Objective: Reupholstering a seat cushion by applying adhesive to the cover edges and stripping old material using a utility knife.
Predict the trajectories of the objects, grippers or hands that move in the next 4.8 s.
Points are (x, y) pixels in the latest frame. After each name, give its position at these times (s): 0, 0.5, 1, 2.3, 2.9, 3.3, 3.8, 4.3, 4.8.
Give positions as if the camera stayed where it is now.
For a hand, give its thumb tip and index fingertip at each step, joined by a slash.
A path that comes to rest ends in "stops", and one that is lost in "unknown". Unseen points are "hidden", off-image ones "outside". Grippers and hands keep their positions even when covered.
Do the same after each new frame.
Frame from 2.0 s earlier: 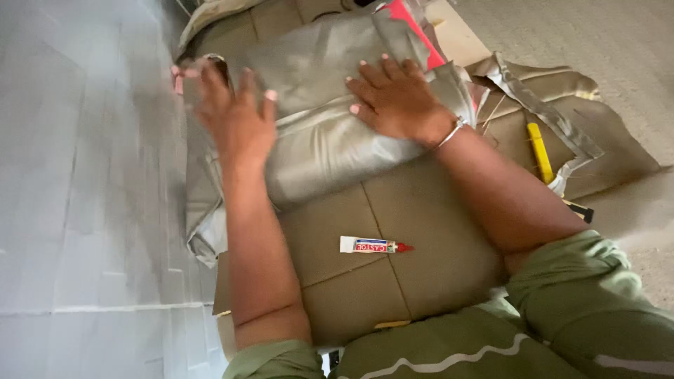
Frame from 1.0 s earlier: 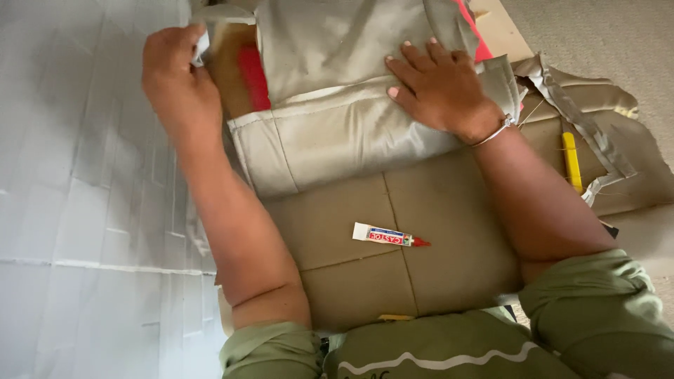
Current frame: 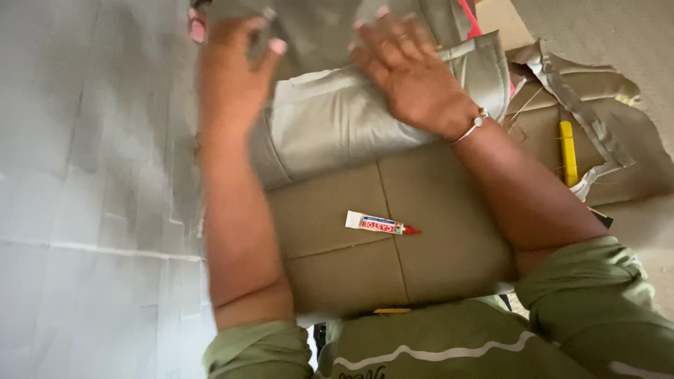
grey leather seat cover: (345, 74) (340, 87) (345, 80) (358, 79) (359, 80) (364, 79) (364, 81) (361, 79) (358, 80)
left hand: (279, 46)/(264, 23) (205, 168)/(133, 144) (229, 174)/(215, 168) (364, 101)/(350, 68) (371, 113)/(349, 76) (374, 110)/(353, 74) (375, 111)/(351, 72) (375, 105)/(346, 68) outside
right hand: (386, 82)/(350, 47) (311, 170)/(284, 130) (311, 161)/(285, 127) outside outside outside outside (301, 10)/outside (316, 20)/outside

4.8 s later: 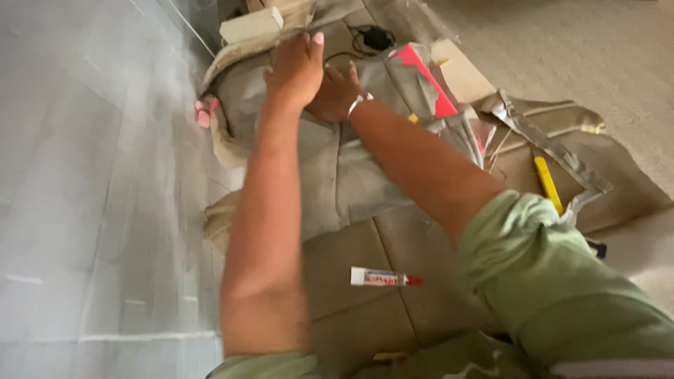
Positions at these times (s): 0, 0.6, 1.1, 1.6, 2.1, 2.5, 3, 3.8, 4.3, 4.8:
grey leather seat cover: (342, 142) (341, 140) (354, 136) (348, 138) (333, 151) (343, 148) (337, 129) (334, 138) (338, 140) (339, 147)
white glue tube with red nozzle: (383, 278) (383, 278) (383, 278) (383, 278) (383, 278) (383, 278) (377, 251) (378, 120) (392, 131) (407, 129)
left hand: (318, 34)/(314, 51) (322, 84)/(312, 71) (341, 76)/(320, 68) (355, 74)/(325, 70) (201, 99)/(195, 69) (338, 187)/(328, 145) (322, 147)/(315, 131) (327, 146)/(334, 135) (313, 157)/(336, 152) (316, 156)/(337, 154)
right hand: (299, 100)/(300, 70) (333, 102)/(339, 97) (354, 139)/(354, 105) (358, 144)/(364, 113) (357, 144)/(364, 113) (378, 252)/(369, 239) (389, 251)/(371, 237) (358, 117)/(359, 95) (414, 128)/(371, 117) (391, 126)/(383, 127)

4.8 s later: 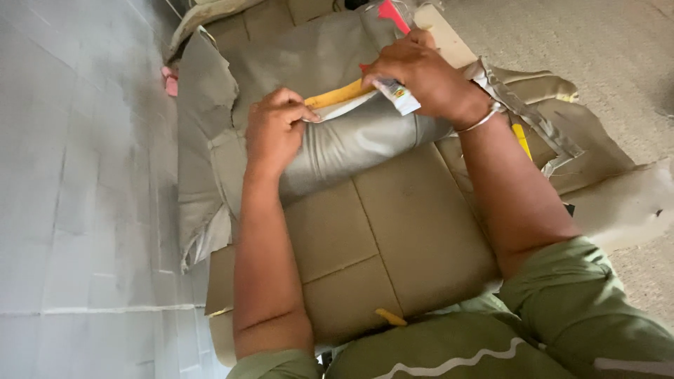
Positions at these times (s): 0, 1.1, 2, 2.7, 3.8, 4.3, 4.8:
grey leather seat cover: (321, 111) (314, 125) stops
white glue tube with red nozzle: (392, 91) (338, 60) (355, 73) (356, 72) (359, 67) (367, 59) (384, 49)
left hand: (298, 121)/(319, 119) (383, 164)/(354, 117) (381, 166)/(355, 118) (383, 148)/(357, 112) (383, 147)/(360, 105) stops
right hand: (375, 88)/(368, 88) (321, 67)/(358, 79) (344, 81)/(359, 77) (348, 81)/(360, 79) (352, 71)/(369, 77) (363, 68)/(379, 68) (376, 57)/(392, 54)

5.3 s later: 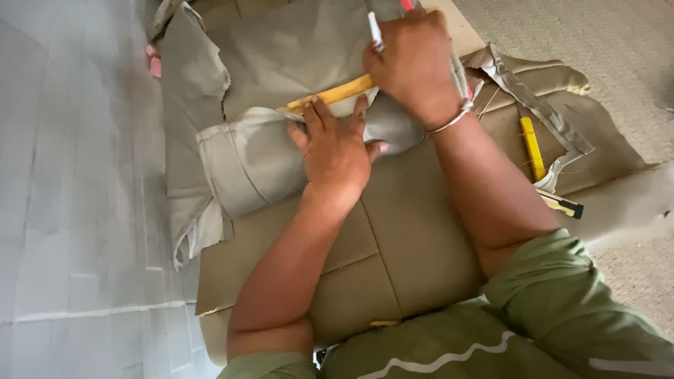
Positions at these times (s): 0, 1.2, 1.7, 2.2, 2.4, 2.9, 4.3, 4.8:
grey leather seat cover: (307, 112) (311, 109) (311, 98) (311, 91) (312, 89) (310, 94) stops
white glue tube with red nozzle: (377, 40) (399, 22) (343, 183) (336, 220) stops
left hand: (383, 143)/(360, 99) (375, 137)/(345, 88) (321, 109)/(309, 98) (306, 85)/(303, 100) (308, 85)/(302, 94) (346, 98)/(330, 82) (345, 108)/(325, 77) (341, 108)/(325, 81)
right hand: (375, 48)/(389, 49) (385, 28)/(419, 27) (347, 198)/(372, 188) (343, 66)/(346, 32) (348, 64)/(362, 63) (351, 68)/(364, 70) (343, 85)/(353, 49) (350, 86)/(353, 52)

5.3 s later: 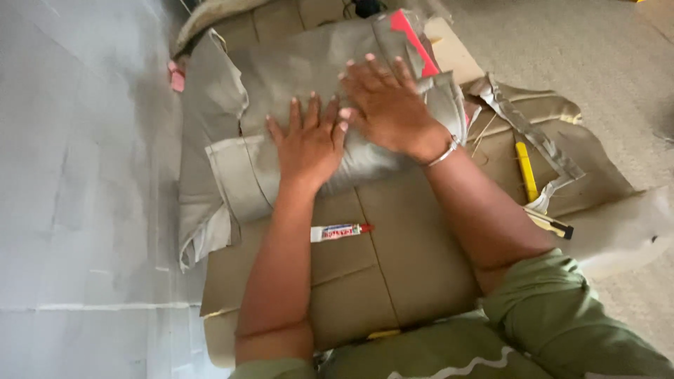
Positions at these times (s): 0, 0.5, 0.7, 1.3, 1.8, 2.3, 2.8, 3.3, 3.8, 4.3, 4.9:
white glue tube with red nozzle: (339, 232) (339, 232) (339, 232) (339, 232) (339, 232) (333, 234) (364, 58) (370, 65) (351, 84) stops
left hand: (343, 121)/(334, 100) (317, 124)/(298, 106) (317, 126)/(297, 107) (291, 135)/(270, 111) (283, 130)/(267, 114) (283, 134)/(287, 121) (298, 130)/(300, 109) (313, 127)/(329, 118) (310, 132)/(321, 132) (312, 138)/(320, 132) (310, 132)/(324, 135)
right hand: (342, 111)/(343, 79) (361, 106)/(361, 79) (360, 109)/(363, 79) (359, 190)/(323, 131) (349, 169)/(326, 139) (349, 247)/(333, 231) (340, 83)/(347, 61) (355, 77)/(355, 57) (346, 104)/(340, 94) (355, 106)/(342, 98) (354, 100)/(341, 93)

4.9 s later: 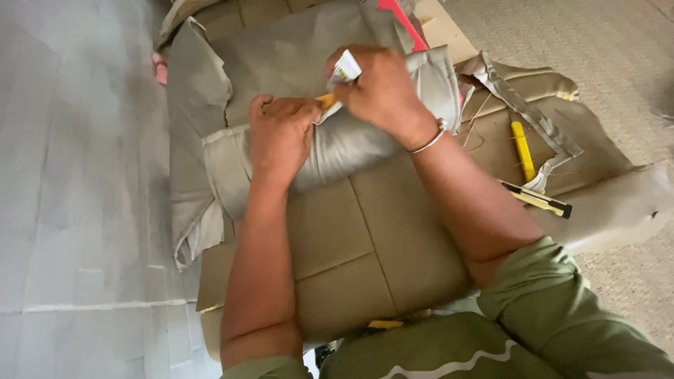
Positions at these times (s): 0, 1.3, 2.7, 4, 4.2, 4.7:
grey leather seat cover: (314, 111) (312, 114) (308, 120) (310, 124) (310, 121) (311, 119)
white glue tube with red nozzle: (341, 72) (344, 74) (354, 45) (316, 98) (333, 84) (337, 79)
left hand: (300, 121)/(313, 123) (301, 122)/(320, 131) (269, 138)/(287, 137) (257, 144)/(290, 142) (262, 146)/(289, 142) (271, 140)/(291, 138)
right hand: (343, 84)/(329, 77) (347, 93)/(336, 81) (334, 44)/(332, 28) (307, 101)/(305, 99) (333, 90)/(323, 81) (331, 88)/(325, 81)

